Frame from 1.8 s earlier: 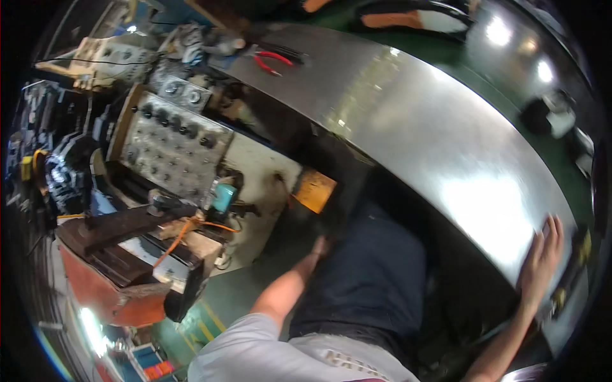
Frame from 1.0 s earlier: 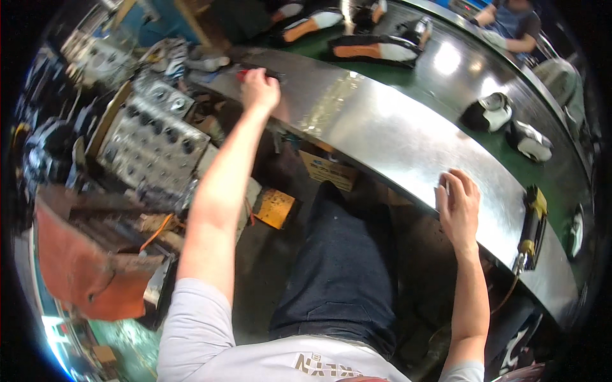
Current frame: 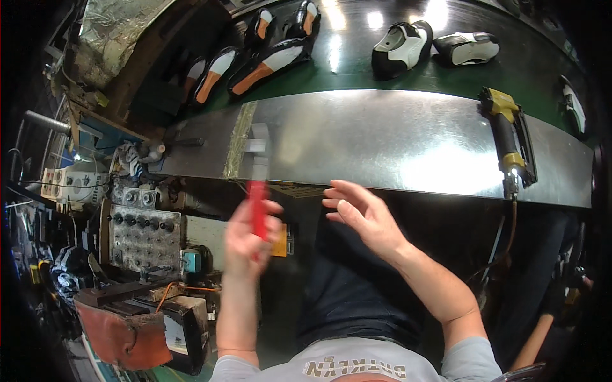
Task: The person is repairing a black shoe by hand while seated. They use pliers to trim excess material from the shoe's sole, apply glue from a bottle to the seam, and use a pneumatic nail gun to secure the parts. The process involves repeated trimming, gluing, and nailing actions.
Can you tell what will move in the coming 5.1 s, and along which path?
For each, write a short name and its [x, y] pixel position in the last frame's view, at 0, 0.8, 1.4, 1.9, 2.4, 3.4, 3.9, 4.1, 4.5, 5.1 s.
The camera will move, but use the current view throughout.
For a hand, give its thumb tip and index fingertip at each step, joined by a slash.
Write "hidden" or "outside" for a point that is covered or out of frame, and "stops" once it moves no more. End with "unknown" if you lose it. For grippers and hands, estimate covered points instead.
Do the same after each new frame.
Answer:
red-handled lasting pliers: [257, 186] [396, 284] [398, 279] [404, 278] [339, 271] [346, 254] [354, 257] [352, 259] [349, 265] [357, 270]
black shoe with white and tan underside: [270, 66] [281, 69] [204, 73] [336, 254] [344, 252] [348, 248] [348, 251] stops
left hand: [262, 239]/[263, 196] [286, 69]/[282, 44] [182, 73]/[176, 66] [329, 265]/[318, 246] [338, 262]/[315, 231] [340, 253]/[323, 225] [342, 257]/[325, 228] [326, 248]/[337, 230] [335, 237]/[327, 225] [335, 245]/[331, 227]
right hand: [338, 203]/[332, 185] [391, 282]/[384, 280] [396, 278]/[391, 269] [401, 275]/[396, 272] [357, 277]/[349, 258] [362, 257]/[356, 246] [367, 264]/[365, 255] [365, 265]/[363, 257] [372, 265]/[361, 254] [369, 278]/[363, 265]

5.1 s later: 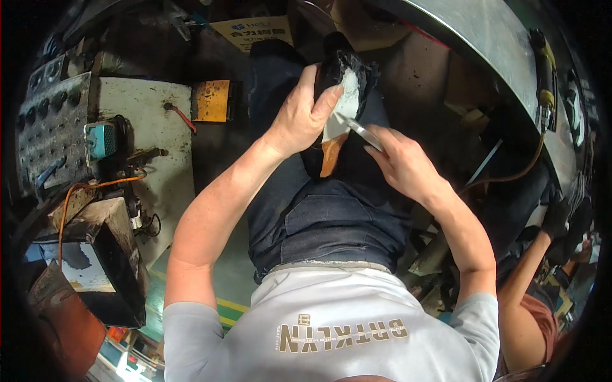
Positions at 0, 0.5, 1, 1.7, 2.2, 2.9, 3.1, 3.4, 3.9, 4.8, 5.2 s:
red-handled lasting pliers: [366, 136] [380, 108] [378, 107] [378, 122] [391, 115] [388, 116] [384, 132] [377, 135] [383, 147] [388, 129] [383, 126]
black shoe with white and tan underside: [341, 113] [343, 117] [346, 117] [350, 118] [356, 121] [355, 120] [355, 125] [355, 127] [357, 125] stops
left hand: [345, 89]/[327, 68] [356, 96]/[330, 64] [351, 100]/[329, 68] [351, 79]/[354, 75] [361, 96]/[346, 72] [357, 95]/[348, 72] [359, 104]/[351, 79] [354, 85]/[361, 78] [365, 98]/[357, 80] [369, 97]/[361, 81] [362, 98]/[358, 82]
right hand: [373, 152]/[368, 131] [390, 123]/[386, 92] [377, 118]/[380, 104] [381, 139]/[384, 127] [402, 135]/[399, 104] [385, 128]/[389, 112] [382, 152]/[387, 136] [389, 154]/[388, 136] [371, 162]/[366, 151] [383, 145]/[388, 131] [374, 142]/[381, 132]

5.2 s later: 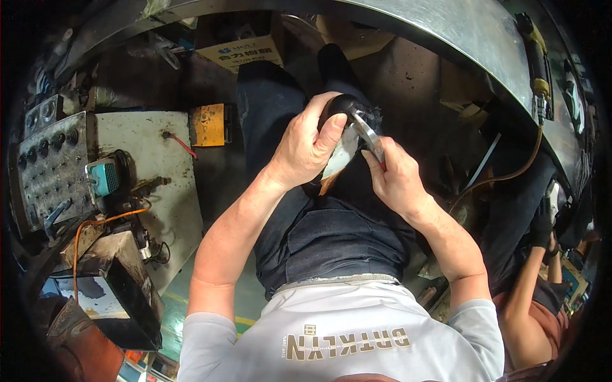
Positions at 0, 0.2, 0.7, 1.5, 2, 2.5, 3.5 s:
red-handled lasting pliers: [373, 141] [373, 154] [370, 157] [365, 156] [366, 170] [401, 177] [412, 124]
black shoe with white and tan underside: [342, 143] [344, 147] [341, 146] [342, 147] [341, 143] [348, 143] [356, 113]
left hand: [345, 120]/[343, 100] [345, 125]/[342, 103] [346, 120]/[345, 106] [343, 109]/[349, 104] [349, 108]/[351, 108] [363, 120]/[354, 107] [371, 122]/[341, 88]
right hand: [366, 158]/[371, 148] [378, 171]/[380, 158] [366, 179]/[365, 159] [380, 178]/[378, 163] [353, 186]/[354, 179] [383, 189]/[379, 170] [402, 143]/[396, 100]

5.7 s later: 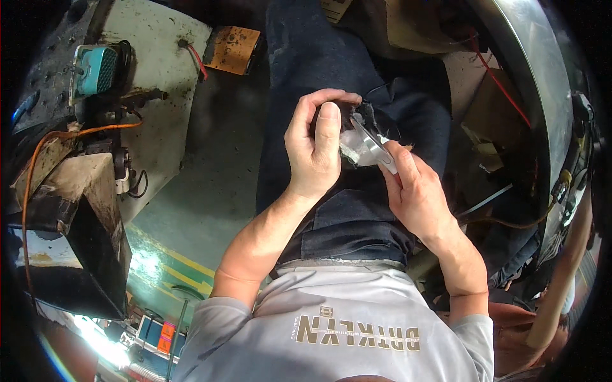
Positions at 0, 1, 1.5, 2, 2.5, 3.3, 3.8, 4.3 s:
red-handled lasting pliers: [382, 155] [377, 162] [375, 166] [387, 156] [386, 155] [368, 164] [382, 166] [380, 163]
black shoe with white and tan underside: [351, 136] [368, 142] [367, 141] [361, 137] [360, 133] [371, 141] [366, 138] [365, 130]
left hand: [328, 105]/[344, 97] [332, 103]/[347, 96] [351, 113]/[349, 92] [351, 117]/[342, 91] [353, 114]/[340, 90] [342, 117]/[337, 92] [353, 120]/[343, 87] [355, 118]/[338, 86]
right hand: [385, 170]/[384, 142] [376, 181]/[379, 160] [377, 191]/[381, 158] [387, 182]/[390, 151] [381, 172]/[384, 153] [370, 189]/[374, 170] [372, 194]/[378, 158] [371, 177]/[377, 159]

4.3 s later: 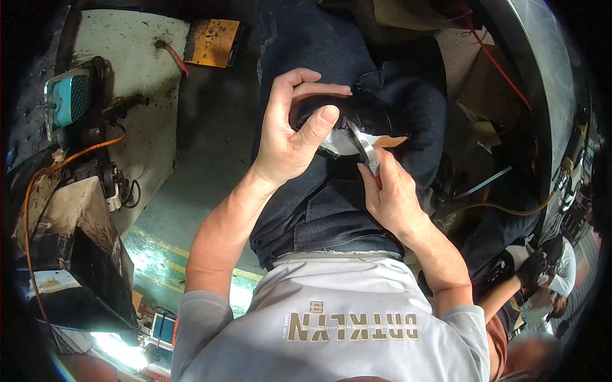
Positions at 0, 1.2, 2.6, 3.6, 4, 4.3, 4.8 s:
red-handled lasting pliers: [370, 156] [363, 151] [372, 167] [376, 169] [357, 164] [392, 173] [377, 140]
left hand: [337, 115]/[318, 79] [336, 114]/[319, 83] [345, 122]/[329, 83] [340, 124]/[317, 76] [343, 127]/[311, 72] [345, 130]/[313, 80] [336, 124]/[310, 84]
right hand: [361, 171]/[366, 152] [358, 166]/[363, 152] [366, 188]/[366, 160] [368, 191]/[371, 177] [372, 182]/[370, 163] [385, 193]/[383, 161] [375, 163]/[383, 126]

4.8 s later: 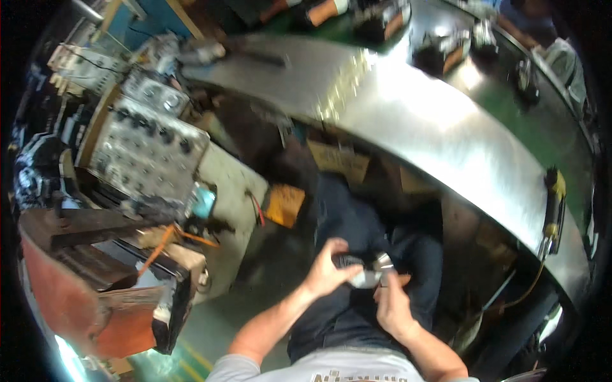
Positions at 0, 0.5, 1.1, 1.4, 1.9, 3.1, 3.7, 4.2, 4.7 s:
red-handled lasting pliers: [384, 277] [391, 283] [434, 291] [438, 289] [438, 290] [450, 279] [451, 276] [509, 194] [509, 209]
black shoe with white and tan underside: [365, 271] [366, 268] [366, 268] [372, 264] [386, 268] [399, 277] [413, 281] [373, 277] [357, 282]
left hand: [359, 269]/[346, 245] [357, 266]/[342, 241] [346, 272]/[333, 244] [354, 270]/[340, 240] [390, 285]/[388, 246] [407, 283]/[406, 242] [417, 292]/[417, 253] [362, 254]/[377, 247] [331, 271]/[358, 255]
right hand: [383, 292]/[388, 268] [388, 287]/[386, 277] [436, 286]/[430, 283] [440, 284]/[433, 282] [441, 283]/[432, 282] [451, 285]/[453, 253] [449, 287]/[450, 260] [514, 198]/[517, 177] [396, 282]/[400, 263]

